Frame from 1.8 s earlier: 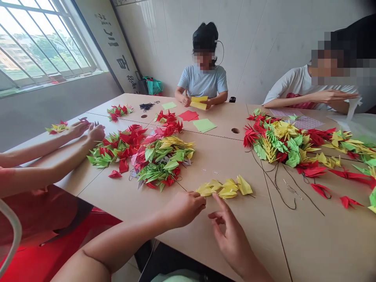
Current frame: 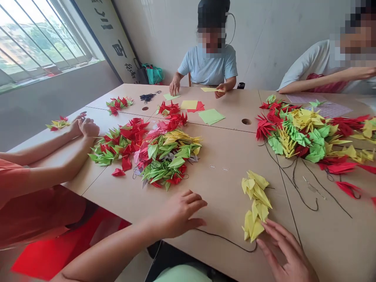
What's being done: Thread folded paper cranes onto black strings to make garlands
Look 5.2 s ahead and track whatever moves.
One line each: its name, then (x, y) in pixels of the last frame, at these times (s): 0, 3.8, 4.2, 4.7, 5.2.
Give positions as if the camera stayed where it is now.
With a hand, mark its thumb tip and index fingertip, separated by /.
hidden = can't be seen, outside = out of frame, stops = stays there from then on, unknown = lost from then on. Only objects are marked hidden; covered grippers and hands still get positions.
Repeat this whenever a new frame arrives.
string of broad yellow paper cranes: (256, 205) (144, 133) stops
red and green crane garland: (164, 172) (164, 172) (164, 172) (164, 172) (170, 183)
left hand: (206, 224)/(208, 206) (195, 190)/(202, 190) (175, 175)/(179, 162) (166, 161)/(167, 163) (168, 172)/(169, 168)
right hand: (262, 243)/(261, 225) (269, 228)/(267, 221) (265, 227)/(264, 221) (189, 198)/(185, 184) (192, 184)/(186, 183)

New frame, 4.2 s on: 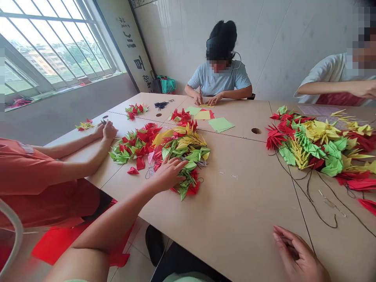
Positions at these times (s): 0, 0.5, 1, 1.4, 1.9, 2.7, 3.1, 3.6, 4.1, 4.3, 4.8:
red and green crane garland: (188, 182) (188, 182) (188, 182) (191, 186) (188, 188) (186, 184) (183, 182) (183, 182) (189, 182) (194, 183) (194, 189)
bunch of green and lavender cranes: (181, 154) (179, 155) (178, 155) (181, 157) (175, 151) (175, 155) (172, 151) (170, 151) (172, 154) (174, 155) (169, 152)
left hand: (185, 175)/(190, 164) (179, 161)/(179, 164) (180, 172)/(180, 168) (185, 170)/(187, 165) (208, 161)/(208, 156) (178, 141)/(176, 141) (169, 136)/(170, 138) (166, 136)/(167, 136) (165, 138)/(165, 139) (166, 139)/(167, 140) (203, 162)/(206, 156)
right hand: (276, 235)/(275, 231) (198, 199)/(195, 185) (201, 185)/(195, 184) (209, 193)/(202, 191) (206, 201)/(199, 192) (203, 175)/(202, 170) (185, 165)/(186, 162) (183, 163)/(185, 159) (196, 165)/(198, 165) (202, 165)/(203, 168) (203, 175)/(203, 178)

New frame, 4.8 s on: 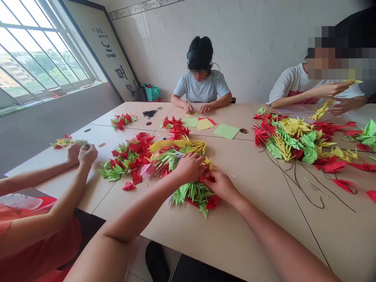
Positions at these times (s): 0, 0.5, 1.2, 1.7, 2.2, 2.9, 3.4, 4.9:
red and green crane garland: (199, 196) (197, 192) (209, 185) (226, 188) (238, 187) (256, 194) (256, 193) (260, 197)
string of slim yellow paper cranes: hidden hidden hidden hidden hidden hidden (199, 159) (217, 187)
bunch of green and lavender cranes: (170, 161) (171, 161) (176, 170) (177, 173) (182, 173) (169, 166) (169, 166) (175, 171)
left hand: (205, 167)/(205, 161) (195, 152)/(195, 153) (170, 144)/(169, 147) (172, 146)/(170, 148) (190, 155)/(188, 151) (178, 188)/(185, 191) (203, 169)/(205, 166) (179, 183)/(184, 183)
right hand: (205, 180)/(206, 183) (205, 181)/(207, 183) (227, 173)/(228, 176) (254, 180)/(252, 181) (229, 198)/(227, 184) (261, 220)/(253, 209) (257, 221)/(251, 207) (221, 190)/(223, 192)

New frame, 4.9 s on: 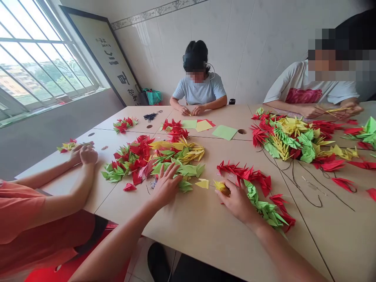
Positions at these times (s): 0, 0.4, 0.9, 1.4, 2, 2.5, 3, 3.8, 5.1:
string of slim yellow paper cranes: (214, 186) (214, 189) (209, 201) (202, 212) (202, 212) (204, 207) (206, 208) (209, 199) (240, 212)
left hand: (176, 183)/(181, 183) (177, 182)/(181, 176) (180, 178)/(182, 179) (179, 176)/(181, 179) (180, 171)/(180, 179) (175, 169)/(178, 163) (172, 167)/(176, 161) (172, 167)/(176, 163) (207, 187)/(209, 177)
right hand: (217, 189)/(219, 191) (216, 194)/(219, 195) (208, 208)/(207, 191) (198, 193)/(196, 198) (184, 183)/(188, 166) (187, 182)/(189, 180) (190, 178)/(190, 172) (195, 172)/(197, 175) (245, 241)/(238, 230)

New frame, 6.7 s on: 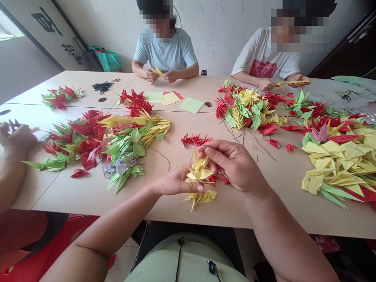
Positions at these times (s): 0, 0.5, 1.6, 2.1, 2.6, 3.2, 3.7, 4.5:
string of slim yellow paper cranes: (199, 179) (220, 172) hidden (207, 190) (206, 190) (206, 189) (199, 188) (191, 189)
left hand: (205, 190)/(207, 181) (184, 173)/(192, 154) (171, 187)/(176, 176) (168, 189)/(170, 171) (165, 179)/(164, 173) (169, 174)/(167, 168) (168, 175)/(167, 169) (166, 177)/(167, 171)
right hand: (205, 150)/(198, 150) (276, 168)/(268, 167) unknown

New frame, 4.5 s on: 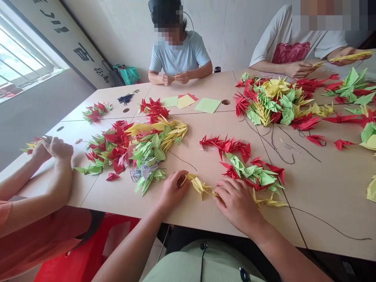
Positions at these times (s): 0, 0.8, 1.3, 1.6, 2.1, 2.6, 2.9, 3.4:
string of slim yellow paper cranes: (214, 193) (214, 192) (226, 197) (240, 202) (229, 197) (226, 193) (212, 190) (208, 189)
left hand: (187, 180)/(188, 174) (189, 182)/(189, 176) (188, 184)/(189, 176) (189, 185)/(190, 177) (185, 185)/(189, 178) (196, 192)/(200, 180) (236, 208)/(242, 196) (236, 204)/(242, 198)
right hand: (217, 194)/(215, 194) (214, 190)/(213, 187) (206, 188)/(204, 191) (197, 186)/(194, 187) (266, 202)/(261, 193) (268, 206)/(265, 196) (270, 207)/(262, 206) (262, 205)/(255, 194)

